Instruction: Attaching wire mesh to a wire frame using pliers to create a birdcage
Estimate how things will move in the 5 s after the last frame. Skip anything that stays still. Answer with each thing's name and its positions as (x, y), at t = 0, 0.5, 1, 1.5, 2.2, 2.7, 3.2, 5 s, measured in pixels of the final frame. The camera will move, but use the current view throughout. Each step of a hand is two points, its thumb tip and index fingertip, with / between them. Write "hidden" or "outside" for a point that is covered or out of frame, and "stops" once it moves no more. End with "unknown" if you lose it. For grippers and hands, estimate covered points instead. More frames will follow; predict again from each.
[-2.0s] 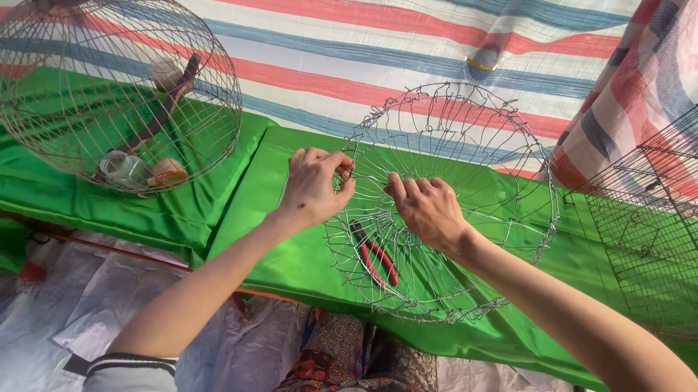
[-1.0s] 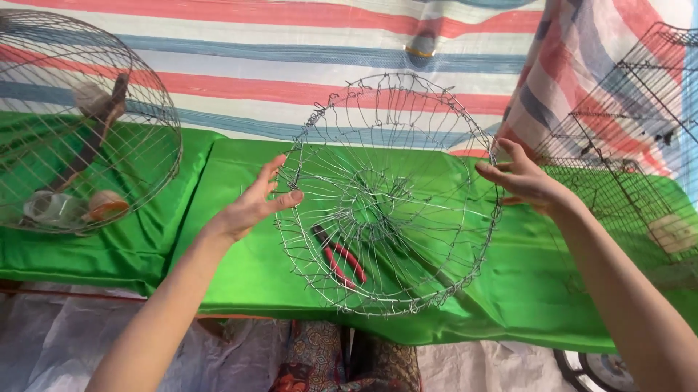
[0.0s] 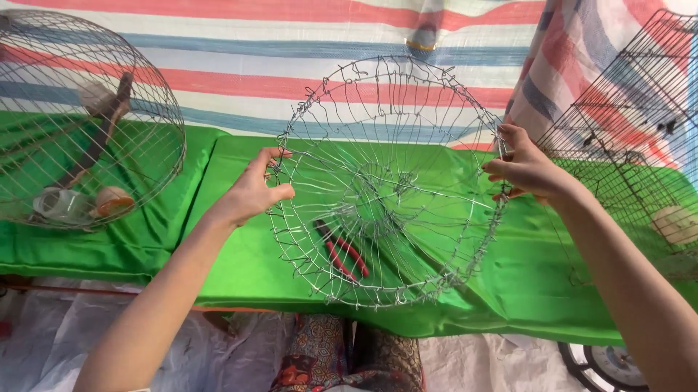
dome-shaped silver wire cage frame: (387, 183) (426, 111) (417, 91) (387, 157) (351, 206) (344, 200) (342, 197) (370, 207)
left hand: (292, 196)/(288, 155) (308, 132)/(302, 108) (321, 141)/(305, 105) (314, 171)/(300, 136) (243, 202)/(269, 178) (241, 198)/(261, 187) (243, 214)/(252, 218) (234, 216)/(236, 216)
right hand: (487, 169)/(505, 131) (542, 121)/(593, 54) (473, 164)/(522, 151) (414, 237)/(444, 230) (456, 214)/(441, 208) (376, 131)/(376, 120) (355, 135)/(359, 117) unknown

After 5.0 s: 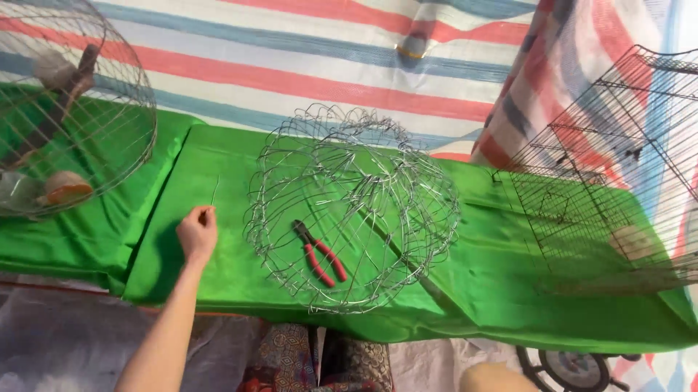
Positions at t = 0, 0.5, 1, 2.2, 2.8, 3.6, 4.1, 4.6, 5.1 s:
dome-shaped silver wire cage frame: (353, 209) (353, 209) (353, 209) (361, 201) (430, 171) (479, 166) (379, 175) (395, 153) (434, 173)
short J-hooked wire piece: (339, 198) (339, 198) (339, 198) (339, 198) (331, 189) (321, 177) (227, 176) stops
left hand: (211, 209)/(212, 209) (218, 216)/(218, 213) (218, 217)/(221, 213) (218, 217)/(223, 213) (233, 207)/(237, 203) (304, 183)/(305, 187) (217, 224)/(205, 215) (299, 251)/(328, 236) (295, 240)/(314, 237)

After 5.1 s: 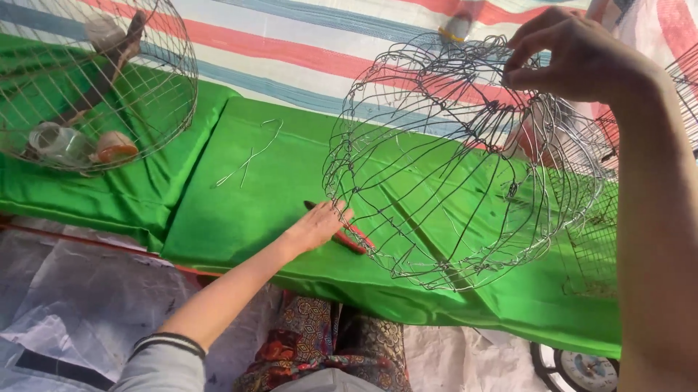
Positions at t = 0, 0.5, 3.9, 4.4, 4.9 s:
dome-shaped silver wire cage frame: (467, 163) (446, 173) (394, 176) stops
red-handled pliers: (345, 231) (243, 157) (232, 164) stops
left hand: (319, 220)/(338, 219) (246, 174)/(233, 157) unknown
right hand: (508, 82)/(510, 77) (465, 113)/(464, 107) unknown

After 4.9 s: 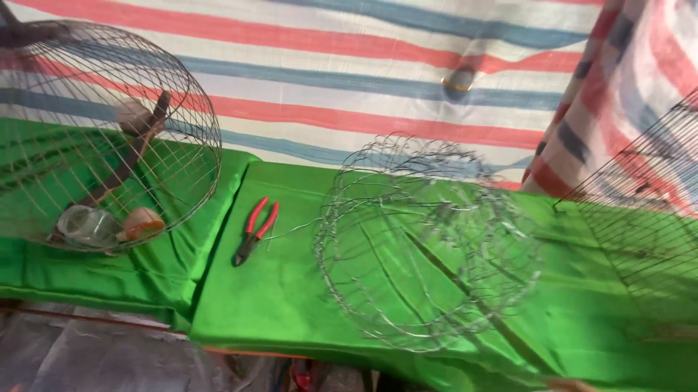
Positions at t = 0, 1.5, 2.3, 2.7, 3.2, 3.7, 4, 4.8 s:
dome-shaped silver wire cage frame: (429, 242) (429, 242) (429, 242) (422, 264) (425, 256) (509, 254) (520, 267) (529, 276)
long kinked wire with twisted end: hidden (455, 229) (322, 174) (323, 200) (321, 211) (332, 246) (319, 284) (315, 313)
left hand: (107, 353)/(115, 321) (344, 220)/(347, 216) (271, 237)/(292, 246) (264, 265)/(246, 311) (252, 283)/(273, 292) (285, 290)/(298, 301) (298, 310)/(307, 317) (296, 329)/(288, 338)
right hand: (693, 377)/(647, 349) (570, 258)/(563, 264) (483, 235)/(485, 220) (450, 212)/(480, 234) (471, 194)/(483, 213) (549, 173)/(565, 189) (571, 199)/(582, 214) (365, 247)/(368, 245)

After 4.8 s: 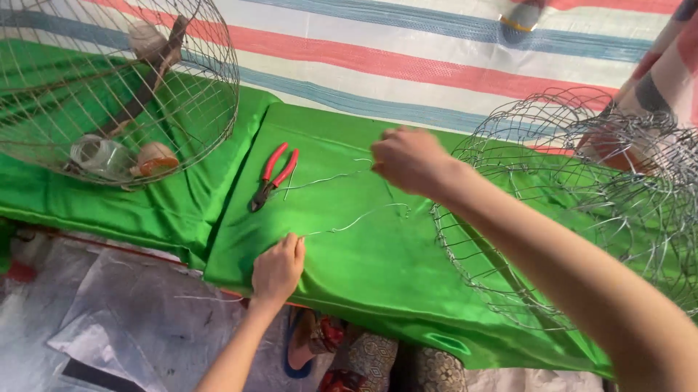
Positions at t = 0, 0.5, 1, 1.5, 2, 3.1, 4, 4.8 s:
red-handled pliers: (273, 177) (273, 177) (273, 177) (273, 177) (273, 177) (256, 162) (371, 276) (411, 255)
short J-hooked wire piece: (324, 180) (327, 177) (368, 135) (375, 147) (325, 168) (333, 182) stops
long kinked wire with twisted end: (325, 231) (326, 230) (329, 228) (246, 188) (274, 150) (220, 121) (358, 127) (293, 221)
left hand: (305, 245)/(298, 252) (300, 241)/(294, 250) (301, 240)/(295, 248) (250, 209)/(244, 207) (267, 203)/(258, 200) (231, 169)/(225, 169) (335, 224)/(357, 232) (243, 245)/(244, 264)
right hand: (382, 169)/(386, 167) (372, 155)/(370, 165) (417, 98)/(403, 110) (415, 178)/(405, 176) (348, 186)/(354, 180) (353, 256)/(356, 233) (371, 307)/(371, 284) (400, 283)/(404, 260)

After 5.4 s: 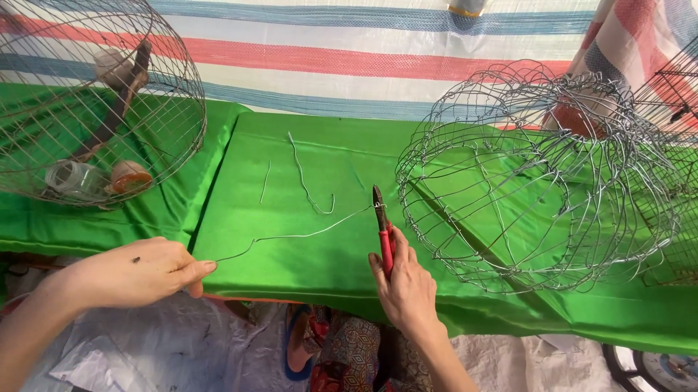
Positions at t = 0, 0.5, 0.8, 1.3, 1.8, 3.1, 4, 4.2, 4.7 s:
red-handled pliers: (383, 231) (378, 235) (383, 235) (380, 234) (379, 235) (378, 235) (368, 225) (371, 222) (357, 222)
long kinked wire with twisted end: (267, 237) (263, 217) (265, 212) (267, 218) (266, 209) (268, 212) (359, 142) (345, 151) (321, 119)
left hand: (213, 264)/(200, 300) (201, 242)/(150, 268) (202, 237)/(145, 253) (207, 241)/(151, 261) (206, 232)/(152, 250) (208, 238)/(154, 262) (338, 194)/(316, 167) (353, 174)/(339, 155) (321, 155)/(329, 181)
right hand: (372, 255)/(395, 228) (369, 262)/(389, 232) (373, 262)/(394, 232) (370, 259)/(385, 238) (371, 262)/(389, 232) (369, 260)/(392, 228) (360, 235)/(353, 250) (360, 237)/(361, 250) (346, 245)/(351, 244)

